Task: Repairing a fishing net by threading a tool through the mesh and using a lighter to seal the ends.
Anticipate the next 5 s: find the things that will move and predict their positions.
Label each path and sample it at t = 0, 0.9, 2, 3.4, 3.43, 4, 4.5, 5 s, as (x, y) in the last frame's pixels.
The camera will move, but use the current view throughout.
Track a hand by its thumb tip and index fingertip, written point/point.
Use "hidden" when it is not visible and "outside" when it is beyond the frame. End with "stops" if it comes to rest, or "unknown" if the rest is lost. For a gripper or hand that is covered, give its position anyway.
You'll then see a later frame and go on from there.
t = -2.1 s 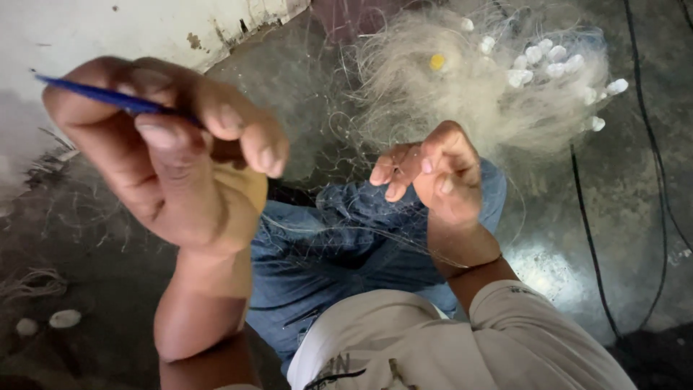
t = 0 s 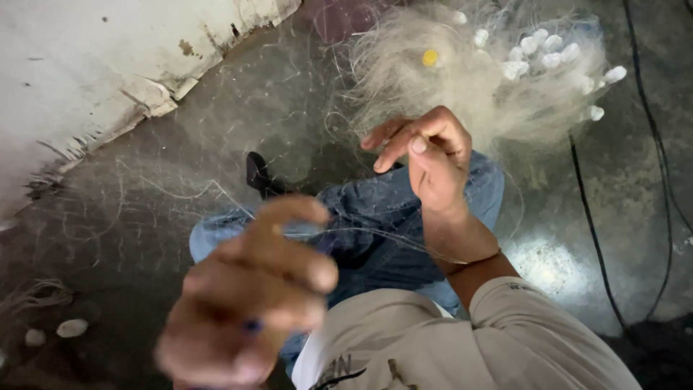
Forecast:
blue netting needle: (253, 324) (380, 175) (268, 135) (354, 213) (352, 215) (369, 173) (342, 178) (367, 184)
translucent fishing net: (325, 157) (318, 138) (331, 177) (333, 162) (333, 162) (325, 145) (326, 135) (327, 147)
left hand: (250, 370)/(274, 357) (351, 176)/(359, 169) (237, 158)/(251, 148) (359, 219)/(366, 209) (363, 219)/(367, 206) (408, 172)/(408, 173) (379, 176)/(384, 181) (392, 184)/(397, 191)
right hand: (416, 137)/(406, 141) (421, 176)/(407, 166) (420, 169)/(420, 161) (484, 111)/(464, 107) (483, 113)/(463, 109) (478, 146)/(466, 145) (456, 209)/(447, 161) (456, 158)/(422, 139)

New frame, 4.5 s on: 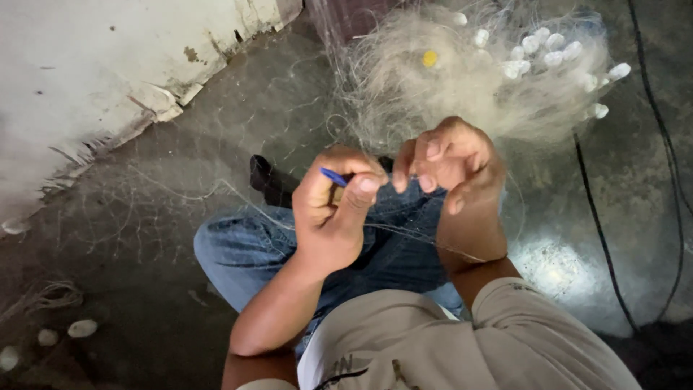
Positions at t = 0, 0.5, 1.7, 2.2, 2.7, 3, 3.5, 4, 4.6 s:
blue netting needle: (336, 178) (361, 183) (316, 188) (425, 194) (325, 208) (389, 264) (375, 160) (383, 168) (370, 161)
translucent fishing net: (319, 135) (323, 147) (325, 131) (299, 125) (355, 159) (344, 148) (354, 122) stops
left hand: (372, 175)/(377, 180) (386, 183)/(392, 189) (327, 176)/(349, 156) (404, 166)/(406, 168) (312, 180)/(328, 164) (407, 254)/(406, 193) (412, 157)/(409, 167) (415, 166)/(415, 174) (407, 172)/(403, 166)
right hand: (450, 206)/(439, 159) (452, 156)/(417, 138) (543, 134)/(458, 160) (595, 194)/(498, 206) (603, 131)/(512, 152) (591, 162)/(493, 168) (609, 142)/(530, 163) (607, 169)/(528, 178) (584, 173)/(515, 177)

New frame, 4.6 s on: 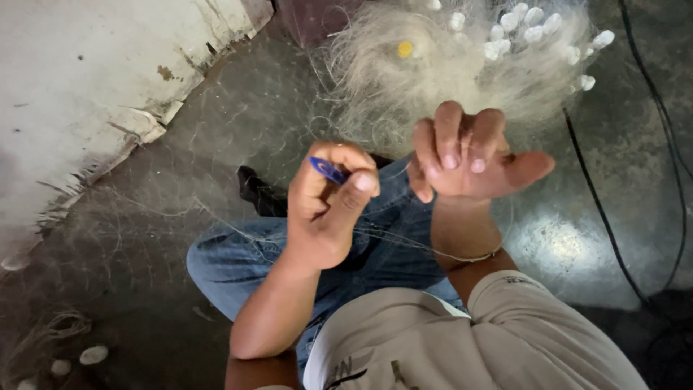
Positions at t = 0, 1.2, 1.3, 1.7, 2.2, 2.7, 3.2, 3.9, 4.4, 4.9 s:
blue netting needle: (329, 171) (334, 172) (339, 176) (344, 176) (401, 284) (401, 247) (403, 250) (406, 251) (397, 268) outside
translucent fishing net: (309, 132) (298, 139) (296, 143) (292, 150) (302, 171) (304, 173) (303, 175) (307, 173) (305, 173) (296, 178)
left hand: (367, 178)/(366, 171) (367, 167)/(369, 174) (369, 169)/(372, 170) (371, 169)/(373, 174) (388, 254)/(406, 232) (378, 230)/(400, 207) (379, 233)/(404, 213) (382, 232)/(407, 212) (381, 253)/(403, 221) (428, 380)/(459, 331)
right hand: (546, 162)/(476, 173) (515, 153)/(456, 158) (508, 157)/(448, 162) (521, 158)/(457, 167) (515, 163)/(453, 170) (529, 172)/(459, 180) (523, 166)/(452, 165) (540, 165)/(466, 164) (553, 135)/(476, 145) (552, 152)/(472, 163)

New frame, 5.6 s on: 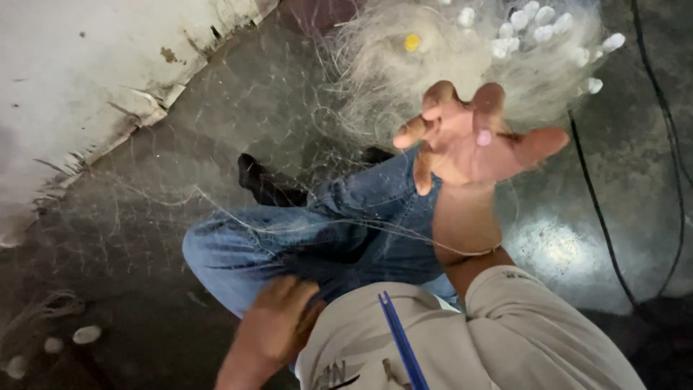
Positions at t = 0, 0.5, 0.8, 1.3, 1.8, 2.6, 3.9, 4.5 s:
small metal clipper: hidden hidden (303, 310) (357, 198) (368, 204) (368, 204) (338, 199) (371, 195)
translucent fishing net: (314, 163) (299, 171) (295, 173) (285, 162) (289, 161) (292, 160) (289, 159) (292, 164)
left hand: (316, 313)/(316, 295) (300, 333)/(301, 327) (310, 319)/(316, 297) (361, 218)/(357, 187) (369, 219)/(370, 189) (367, 213)/(368, 193) (368, 192)/(363, 189) (403, 197)/(400, 176)
right hand: (559, 137)/(484, 146) (540, 137)/(463, 149) (539, 148)/(459, 160) (518, 165)/(438, 179) (518, 168)/(438, 184) (516, 168)/(438, 183) (465, 184)/(411, 178) (485, 184)/(438, 181)

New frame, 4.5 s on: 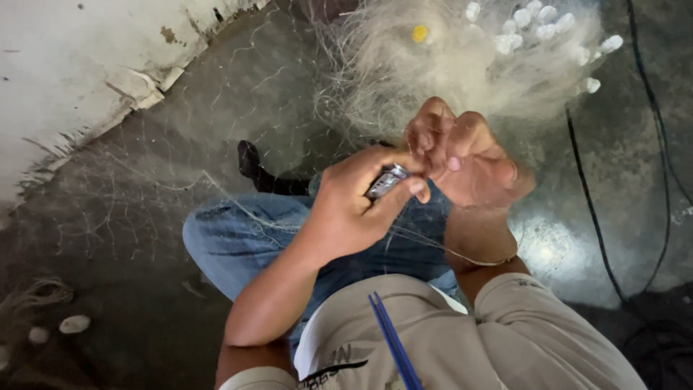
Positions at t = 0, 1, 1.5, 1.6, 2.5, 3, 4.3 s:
small metal clipper: (386, 181) (369, 182) (388, 180) (381, 182) (366, 195) (393, 188) (404, 189)
left hand: (419, 183)/(416, 162) (397, 174)/(397, 176) (416, 175)/(414, 165) (410, 173)/(409, 170) (394, 184)/(395, 176) (392, 195)/(399, 178) (400, 192)/(407, 172)
right hand: (505, 168)/(457, 166) (513, 146)/(466, 161) (489, 166)/(446, 168) (491, 163)/(450, 169) (511, 167)/(458, 165) (516, 166)/(459, 169) (520, 162)/(464, 172)

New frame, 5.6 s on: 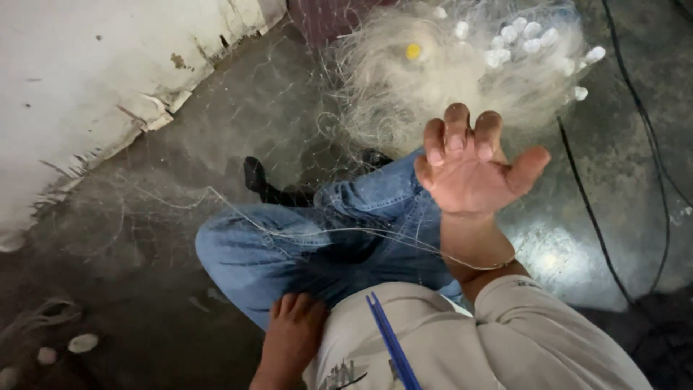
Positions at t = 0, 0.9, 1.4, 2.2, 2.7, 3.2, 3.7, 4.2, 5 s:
blue netting needle: (391, 341) outside (451, 384) (375, 274) (345, 243) (349, 276) outside outside outside
translucent fishing net: (319, 163) (320, 205) (386, 248) (359, 227) (336, 184) (347, 202) (336, 239) (322, 235) (306, 231)
left hand: (323, 320)/(323, 315) (416, 377)/(425, 363) (430, 361)/(453, 357) (394, 278)/(392, 266) (374, 248)/(378, 248) (375, 265)/(377, 262) outside (334, 387)/(332, 375) (319, 351)/(316, 332)
right hand: (541, 154)/(482, 157) (593, 224)/(516, 252) (644, 247)/(560, 293) (594, 229)/(520, 251) (560, 237)/(468, 266) (564, 251)/(456, 269) (578, 285)/(448, 300) (559, 242)/(441, 273) (517, 204)/(431, 248)

